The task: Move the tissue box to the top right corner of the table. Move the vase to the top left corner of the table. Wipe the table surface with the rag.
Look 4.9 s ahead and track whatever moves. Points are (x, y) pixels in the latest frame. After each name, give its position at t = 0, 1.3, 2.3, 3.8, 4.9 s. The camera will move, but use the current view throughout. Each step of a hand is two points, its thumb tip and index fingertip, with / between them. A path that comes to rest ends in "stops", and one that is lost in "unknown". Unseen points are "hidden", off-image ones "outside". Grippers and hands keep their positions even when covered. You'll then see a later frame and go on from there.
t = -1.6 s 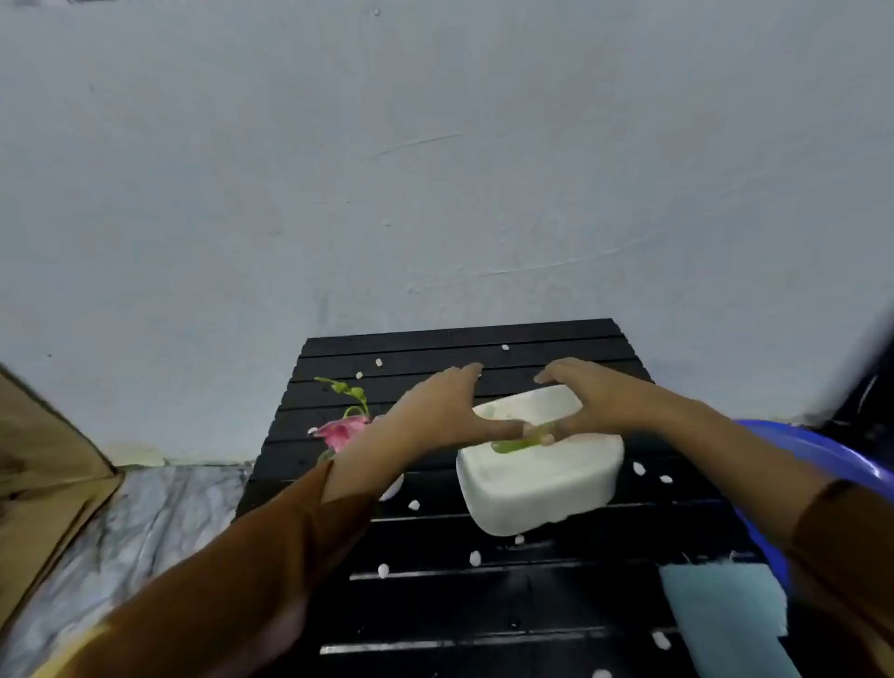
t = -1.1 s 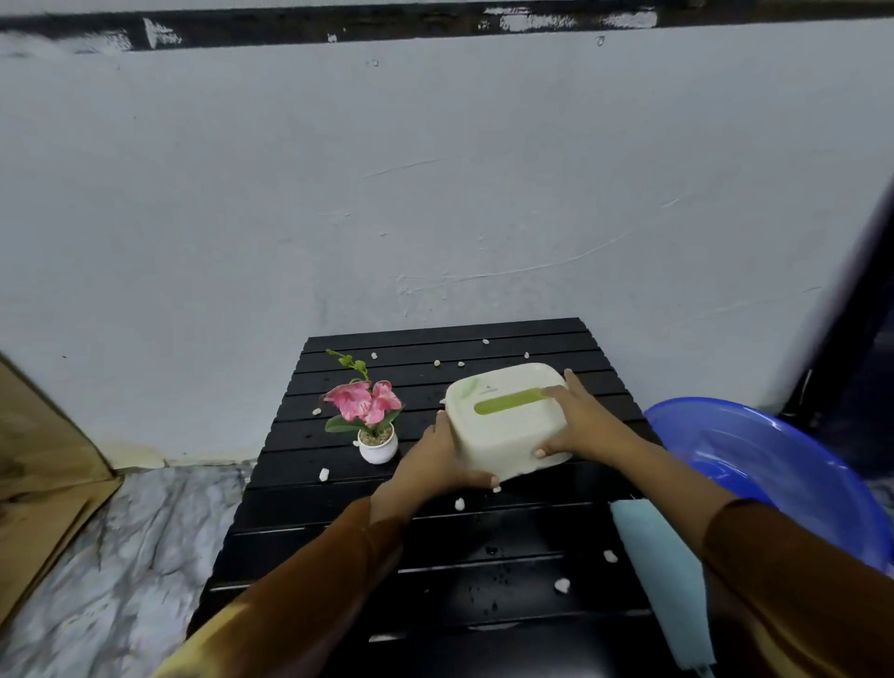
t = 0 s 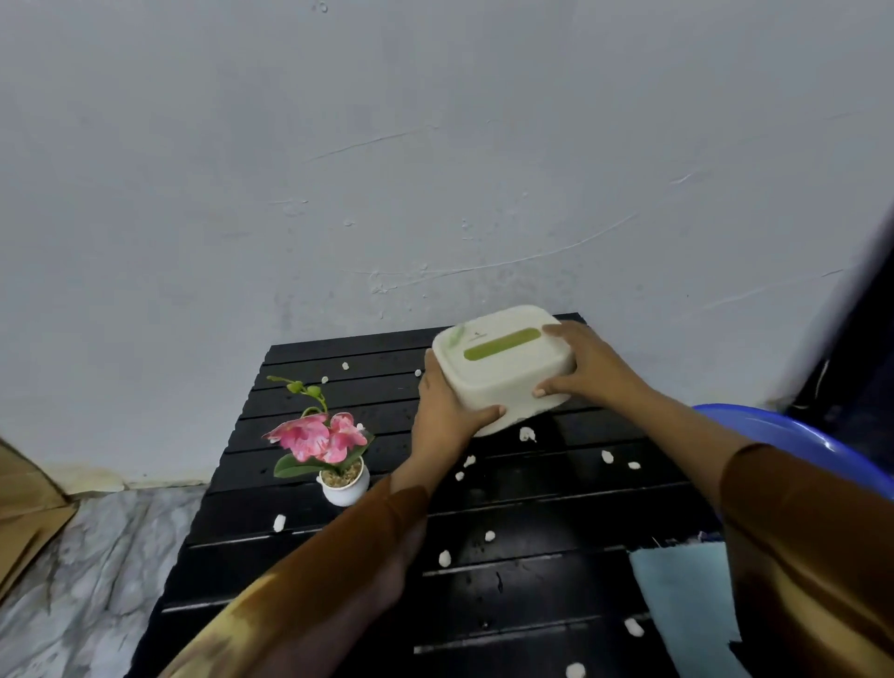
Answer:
white tissue box: (503, 368) (497, 349) stops
small white vase with pink flowers: (344, 482) (344, 482) (344, 482) (362, 388) (360, 387)
left hand: (514, 409)/(448, 347) (492, 394)/(446, 338) (233, 538)/(205, 493) (278, 453)/(241, 423) (438, 587)/(398, 522)
right hand: (533, 395)/(542, 328) (517, 381)/(524, 314) (319, 544)/(359, 481) (353, 390)/(366, 377) (558, 575)/(568, 495)

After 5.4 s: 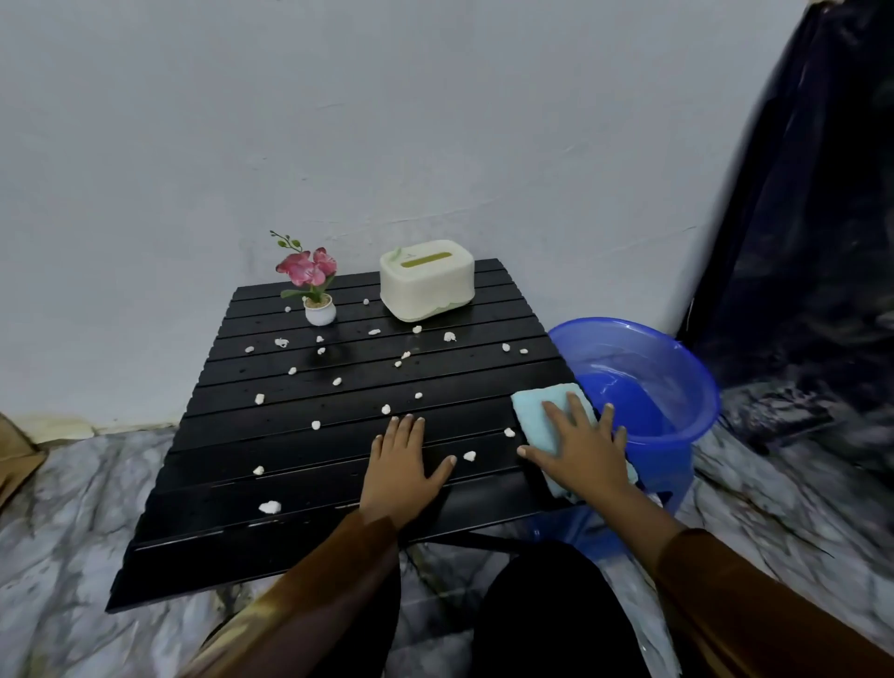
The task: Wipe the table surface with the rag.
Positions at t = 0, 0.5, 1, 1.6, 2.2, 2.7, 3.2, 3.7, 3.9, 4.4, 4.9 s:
light blue rag: (566, 431) (567, 430) (567, 429) (400, 409) (191, 525) (320, 455) (399, 414) (295, 496) (393, 444) (246, 422) (314, 392)
left hand: (450, 451)/(419, 410) (448, 456)/(417, 416) (449, 456)/(419, 414) (259, 481)/(239, 444) (117, 569)/(138, 521) (198, 499)/(177, 468) (187, 495)/(174, 465) (174, 506)/(164, 472) (179, 501)/(167, 468) (174, 462)/(169, 432) (192, 444)/(187, 415)
right hand: (520, 447)/(547, 399) (523, 443)/(544, 399) (542, 434)/(548, 401) (369, 416)/(372, 389) (128, 550)/(153, 505) (274, 463)/(293, 432) (363, 419)/(375, 404) (254, 515)/(272, 474) (359, 455)/(373, 429) (208, 417)/(216, 392) (282, 389)/(296, 373)

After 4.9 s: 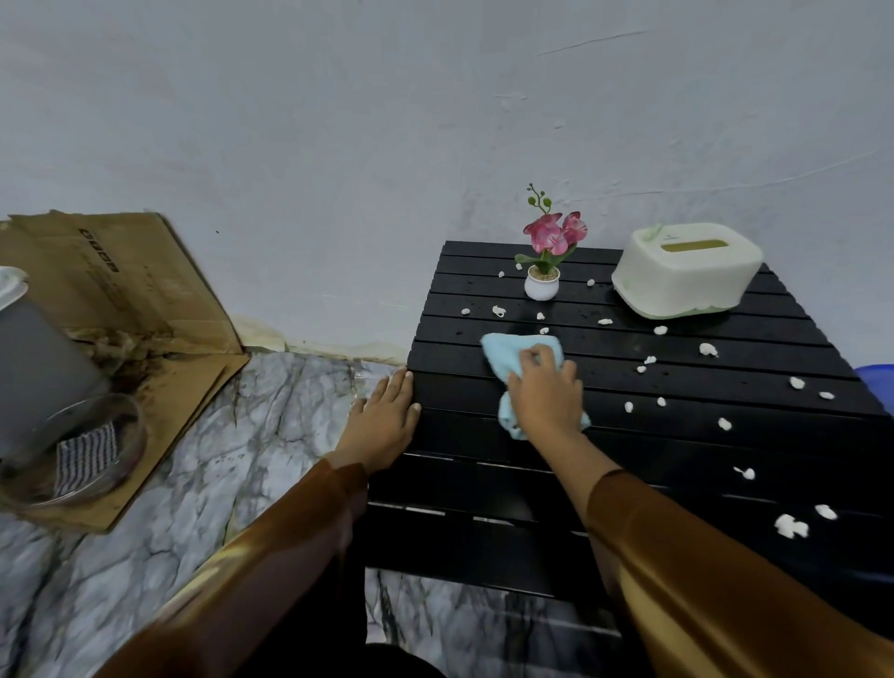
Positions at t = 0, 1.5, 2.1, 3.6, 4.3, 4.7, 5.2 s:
small white vase with pink flowers: (542, 282) (542, 282) (542, 282) (542, 282) (482, 249) (389, 238) (426, 244)
light blue rag: (528, 375) (459, 322) (604, 351) (601, 332) (521, 306) (442, 295) (523, 263)
left hand: (416, 402)/(409, 369) (430, 349)/(426, 323) (433, 349)/(426, 321) (554, 287)/(524, 268) (504, 248)/(486, 247) (408, 235)/(393, 228) (444, 241)/(430, 241)
right hand: (514, 368)/(523, 352) (447, 311)/(453, 296) (599, 342)/(612, 333) (602, 314)/(603, 315) (513, 287)/(520, 277) (427, 288)/(435, 268) (521, 237)/(537, 241)

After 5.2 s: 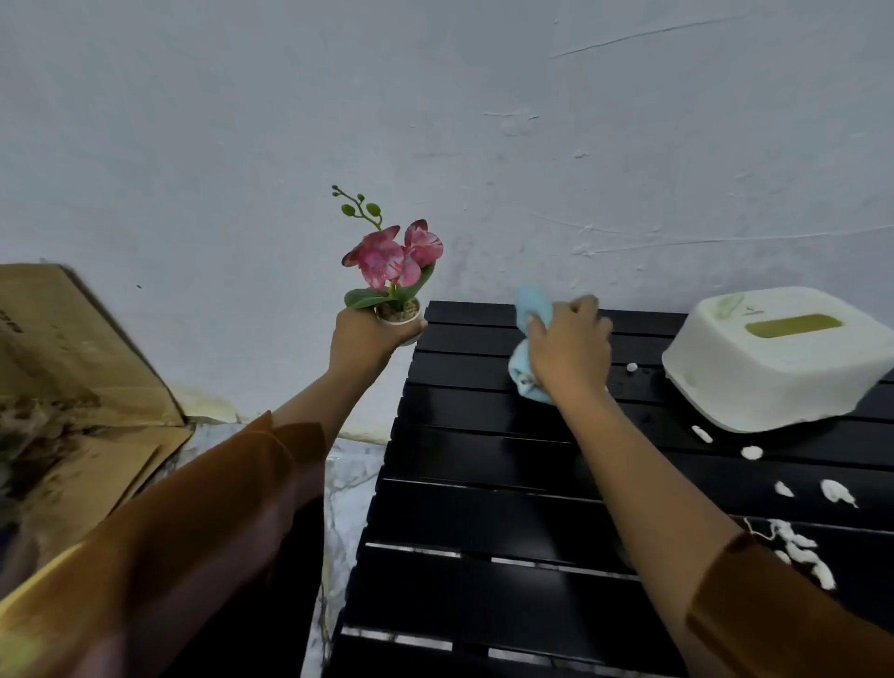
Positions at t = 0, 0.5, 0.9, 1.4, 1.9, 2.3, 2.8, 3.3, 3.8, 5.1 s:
white tissue box: (779, 358) (779, 358) (779, 358) (779, 358) (779, 358) (779, 358) (779, 358) (779, 358) (781, 357) (779, 182)
small white vase with pink flowers: (400, 319) (411, 323) (468, 335) (493, 339) (539, 354) (549, 355) stops
light blue rag: (538, 344) (510, 333) (592, 360) (595, 365) (625, 416) (586, 449) (640, 468) (856, 508) outside (726, 392)
left hand: (424, 316)/(405, 313) (437, 318)/(418, 309) (494, 334)/(473, 328) (520, 343)/(506, 332) (565, 362)/(548, 349) (591, 362)/(549, 353) (558, 394)/(521, 360) (725, 415)/(674, 330) (785, 419)/(745, 320) (765, 238)/(730, 154)
right hand: (535, 310)/(557, 311) (481, 333)/(507, 308) (563, 360)/(594, 333) (571, 358)/(610, 327) (605, 410)/(626, 388) (561, 420)/(593, 395) (619, 462)/(645, 419) (826, 475)/(836, 452) (888, 503)/outside (714, 368)/(727, 356)

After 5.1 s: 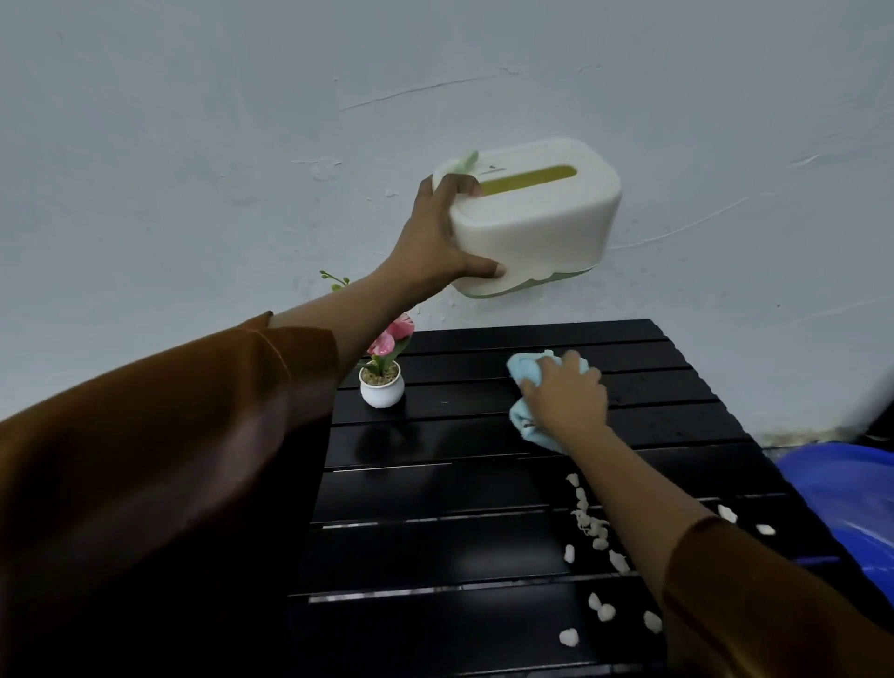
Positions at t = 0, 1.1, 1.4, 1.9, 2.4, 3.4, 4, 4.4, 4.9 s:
white tissue box: (528, 217) (555, 233) (576, 233) (581, 236) (571, 232) (543, 245) (550, 261) (552, 299) (541, 353)
light blue rag: (543, 396) (590, 398) (630, 360) (659, 366) (648, 428) (558, 347) (584, 363) (669, 409) (671, 436)
left hand: (506, 269)/(481, 196) (528, 287)/(505, 210) (550, 285)/(529, 209) (561, 287)/(538, 216) (556, 284)/(530, 212) (520, 293)/(501, 226) (525, 308)/(507, 242) (542, 348)/(517, 279) (526, 397)/(510, 334)
right hand: (528, 376)/(545, 363) (575, 391)/(589, 366) (630, 326)/(631, 312) (621, 362)/(638, 344) (636, 429)/(612, 401) (549, 354)/(527, 337) (567, 368)/(552, 365) (651, 412)/(627, 387) (661, 439)/(626, 424)

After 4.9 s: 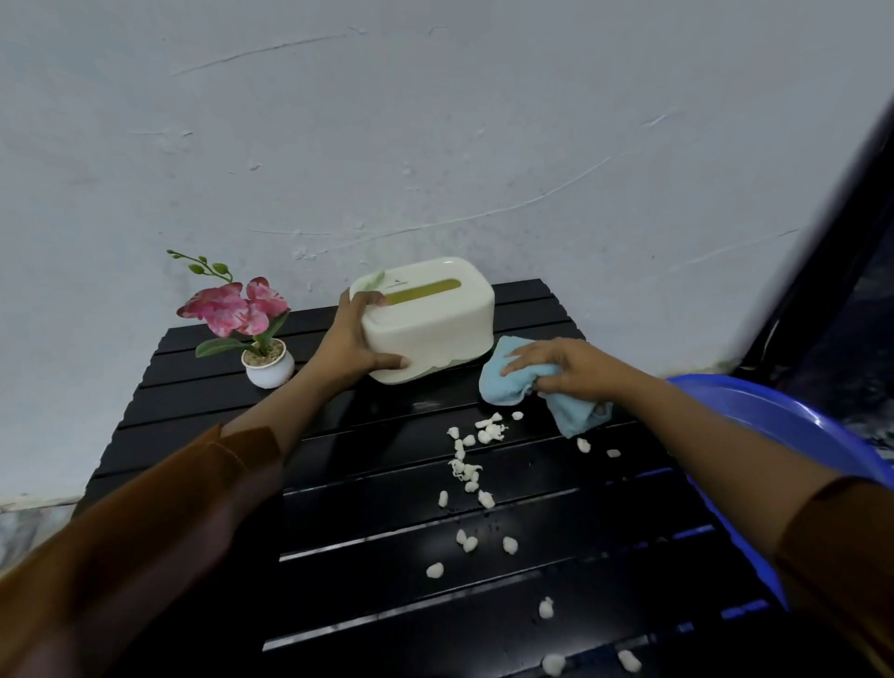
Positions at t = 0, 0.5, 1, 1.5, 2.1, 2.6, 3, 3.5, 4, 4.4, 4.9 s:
light blue rag: (541, 383) (447, 414) (334, 603) (358, 600) (356, 588) (445, 512) (484, 440) (493, 448) (684, 422) (508, 475) (685, 463)
left hand: (409, 362)/(388, 303) (314, 341)/(307, 297) (237, 488)/(217, 444) (429, 540)/(341, 499) (407, 555)/(351, 521) (473, 494)/(437, 465) (504, 420)/(473, 384) (516, 429)/(491, 404) (699, 398)/(673, 368) (528, 455)/(507, 422) (701, 433)/(666, 398)
right hand: (532, 387)/(503, 377) (427, 395)/(413, 358) (284, 610)/(312, 530) (668, 611)/(672, 525) (716, 623)/(712, 547) (710, 611)/(704, 534) (713, 613)/(701, 535) (711, 611)/(700, 537) (716, 612)/(704, 540) (716, 611)/(707, 539) (726, 638)/(738, 566)

